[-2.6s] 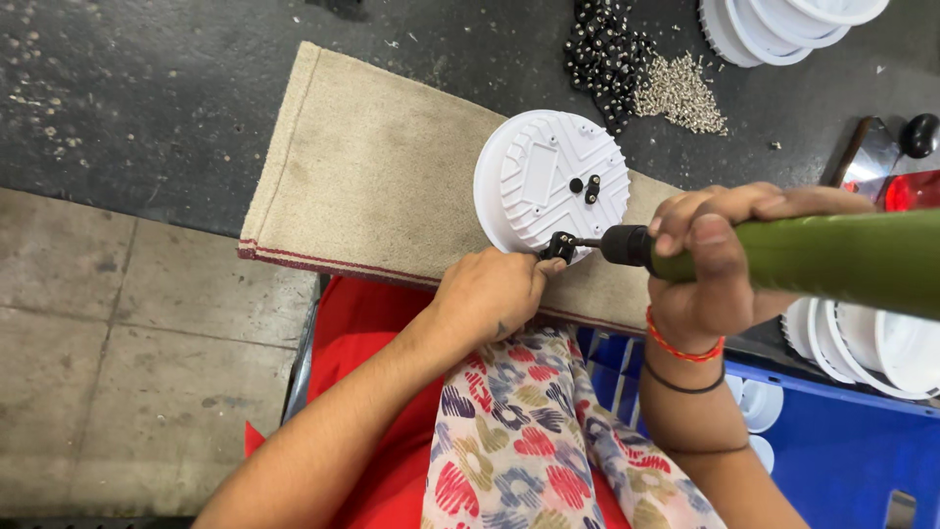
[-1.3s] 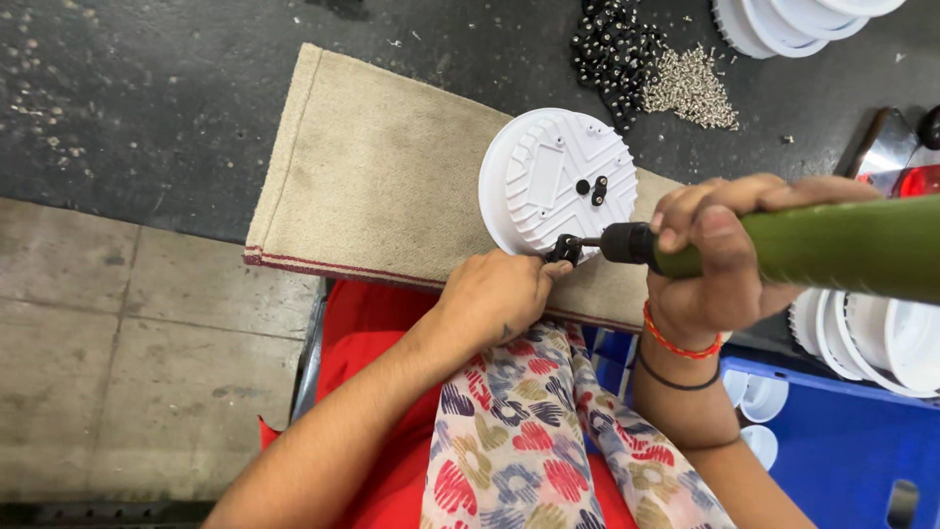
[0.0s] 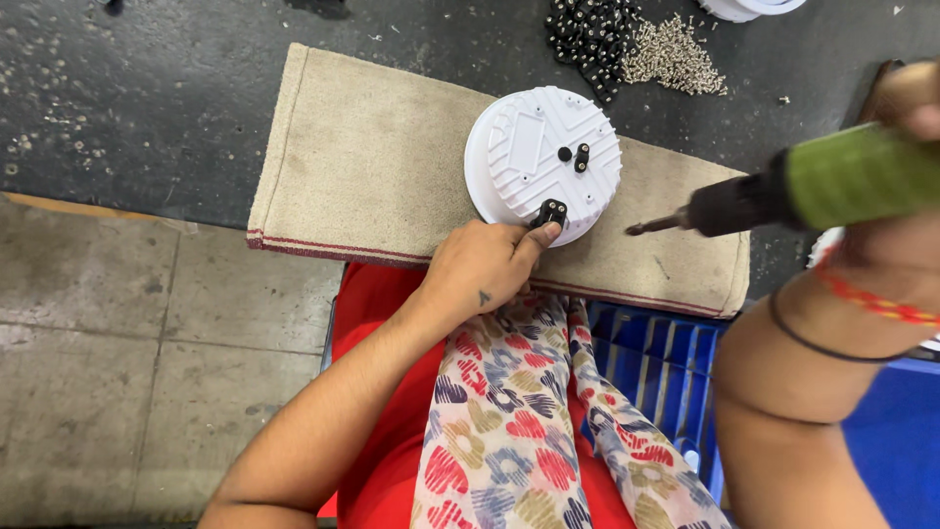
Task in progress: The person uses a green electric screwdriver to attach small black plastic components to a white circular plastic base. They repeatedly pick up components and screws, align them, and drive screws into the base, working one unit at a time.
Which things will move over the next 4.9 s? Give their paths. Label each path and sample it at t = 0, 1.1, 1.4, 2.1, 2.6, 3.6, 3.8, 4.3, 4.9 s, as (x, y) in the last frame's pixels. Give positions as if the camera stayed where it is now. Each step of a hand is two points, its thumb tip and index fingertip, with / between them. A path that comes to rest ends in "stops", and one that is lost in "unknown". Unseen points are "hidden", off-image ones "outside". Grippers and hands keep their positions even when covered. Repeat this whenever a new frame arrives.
green electric screwdriver: (830, 184) (744, 184) (735, 166) (747, 175) (738, 183) (740, 184) (746, 184) (739, 198) (774, 147)
left hand: (554, 226)/(518, 271) (554, 230)/(525, 276) (552, 229)/(523, 282) (551, 227)/(519, 283) (551, 228)/(519, 279) (555, 223)/(526, 272) (556, 225)/(525, 279) (552, 226)/(526, 272) (552, 218)/(503, 252)
right hand: outside (840, 181)/(823, 136) (842, 142)/(815, 104) (884, 152)/(841, 119) (856, 177)/(811, 143) (863, 194)/(807, 161) (866, 195)/(808, 161) (918, 275)/(783, 163) outside/(877, 88)

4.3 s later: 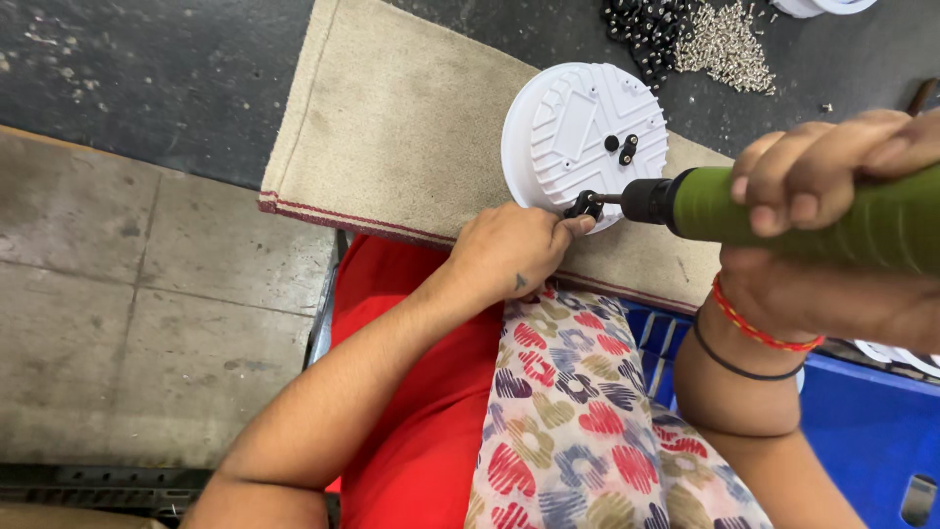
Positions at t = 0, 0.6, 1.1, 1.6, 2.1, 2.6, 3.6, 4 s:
green electric screwdriver: (778, 209) (823, 159) outside outside stops
white round plastic base: (585, 145) (587, 157) (564, 160) (582, 162) stops
black plastic spring clip: (586, 206) (579, 201) (573, 95) (540, 98) stops
left hand: (583, 217)/(547, 261) (591, 211)/(529, 240) (610, 85)/(525, 85) (623, 211)/(642, 171) (541, 319)/(517, 313) (520, 298)/(506, 285) (522, 288)/(510, 267) (527, 288)/(517, 265)
right hand: outside/(868, 186) outside outside (631, 167)/(634, 158) (628, 167)/(630, 162) (625, 178)/(634, 169) (631, 169)/(630, 164) (629, 170)/(629, 166)

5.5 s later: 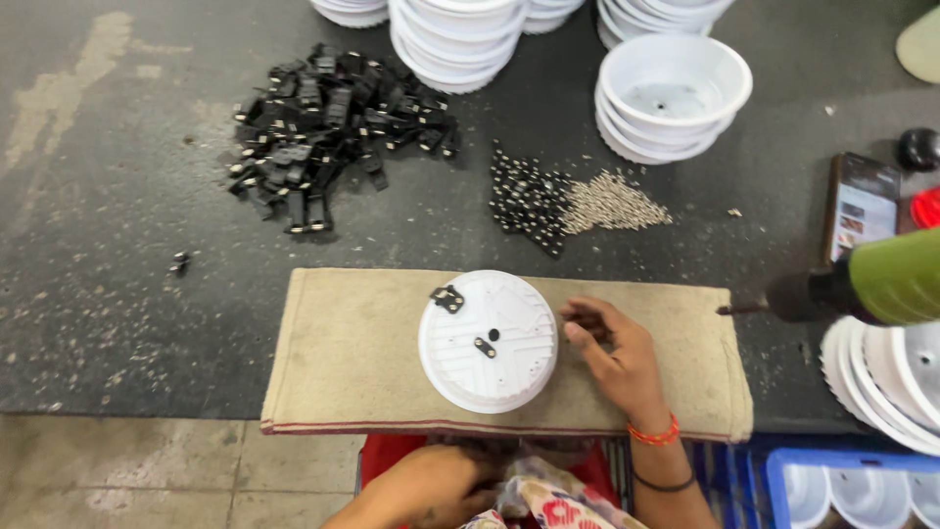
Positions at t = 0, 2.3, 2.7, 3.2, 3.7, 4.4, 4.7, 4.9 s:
green electric screwdriver: (867, 282) (726, 363) (733, 375) (727, 382) (719, 370) (752, 398) (726, 395) (724, 390)
black plastic spring clip: hidden hidden hidden hidden (473, 223) (524, 320) stops
right hand: (572, 329)/(573, 303) (680, 339)/(700, 306) (699, 356)/(700, 320) (713, 368)/(705, 323) (701, 347)/(696, 314) (737, 384)/(742, 340) (681, 379)/(692, 340) (669, 372)/(682, 316)

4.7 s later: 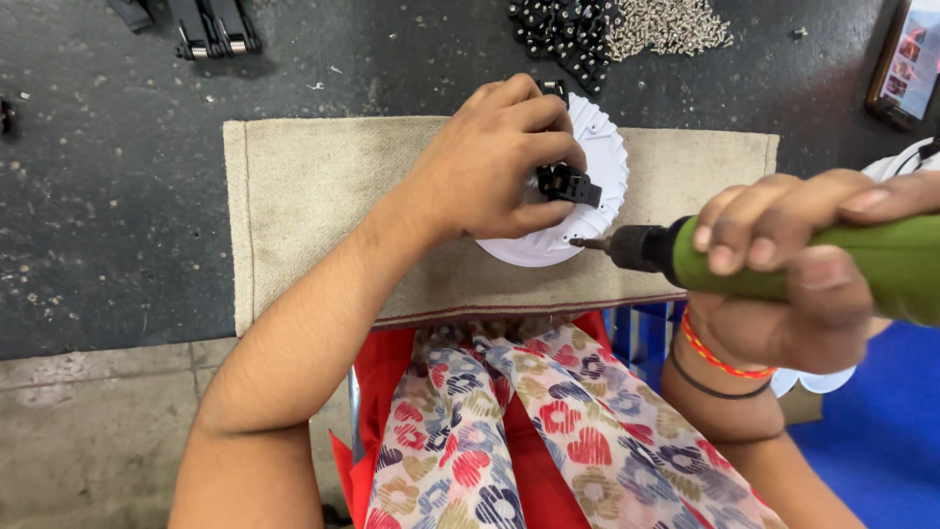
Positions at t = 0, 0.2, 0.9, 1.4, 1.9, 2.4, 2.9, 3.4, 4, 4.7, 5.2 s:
green electric screwdriver: (778, 257) (769, 249) (801, 201) (787, 183) (803, 173) (933, 189) outside outside outside stops
black plastic spring clip: (568, 185) (569, 184) (570, 187) (568, 187) (568, 186) (562, 188) (566, 190) (567, 179) (508, 85) (473, 60) (473, 71)
left hand: (560, 209)/(568, 170) (561, 209)/(571, 169) (562, 215)/(576, 174) (558, 216)/(574, 172) (560, 216)/(574, 170) (556, 213)/(572, 171) (554, 218)/(570, 174) (559, 206)/(573, 162) (521, 105)/(522, 54) (494, 70)/(491, 25) (505, 63)/(503, 40)
right hand: (828, 262)/(855, 211) (811, 253)/(844, 180) (906, 197)/(932, 133) (875, 161)/(893, 122) (872, 148)/(893, 113) (800, 178)/(861, 140) (936, 197)/outside (840, 217)/(851, 154) (607, 146)/(611, 140) stops

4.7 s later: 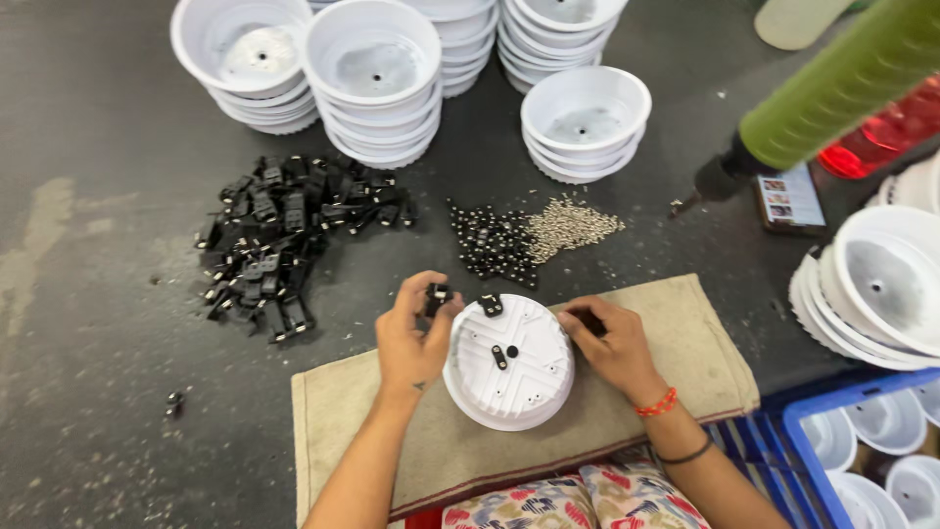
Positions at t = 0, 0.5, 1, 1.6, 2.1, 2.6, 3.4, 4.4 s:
black plastic spring clip: (436, 298) (439, 304) (436, 300) (433, 303) (420, 298) (415, 303) (422, 271) (412, 285)
left hand: (452, 299)/(442, 277) (456, 294)/(454, 281) (444, 289)/(447, 279) (444, 290)/(445, 280) (429, 282)/(427, 276) (425, 281)/(429, 272) (448, 280)/(446, 249) (427, 273)/(417, 245)
right hand: (564, 318)/(565, 310) (567, 318)/(569, 313) (568, 321)/(570, 315) (567, 321)/(567, 315) (563, 324)/(562, 320) (563, 324)/(563, 319) (566, 321)/(568, 315) (719, 139)/(772, 114)

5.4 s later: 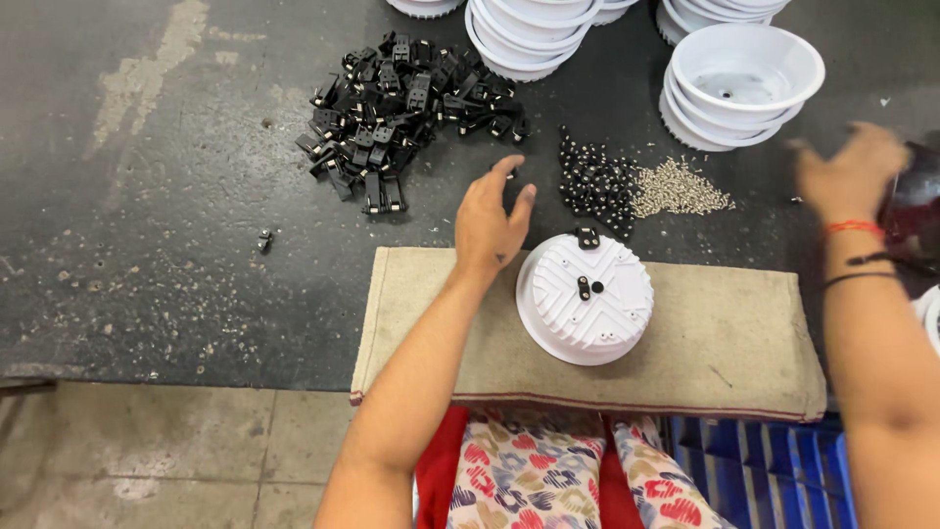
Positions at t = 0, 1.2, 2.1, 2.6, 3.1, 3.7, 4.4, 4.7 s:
black plastic spring clip: (587, 237) (587, 237) (587, 237) (587, 237) (587, 237) (587, 237) (585, 238) (561, 249)
black plastic spring clip: (510, 176) (478, 176) (589, 267) (645, 339) (645, 369) (640, 481) (514, 276) (481, 289)
left hand: (535, 182)/(519, 148) (489, 172)/(481, 143) (604, 288)/(602, 240) (650, 358)/(642, 296) (637, 392)/(645, 342) (659, 496)/(659, 464) (522, 287)/(486, 254) (489, 304)/(463, 273)
right hand: (786, 120)/(881, 90) (627, 304)/(638, 270) (626, 306)/(639, 272) (627, 305)/(640, 273) (626, 307)/(640, 274) (613, 336)/(618, 288) (618, 292)/(633, 250) (609, 364)/(634, 293)

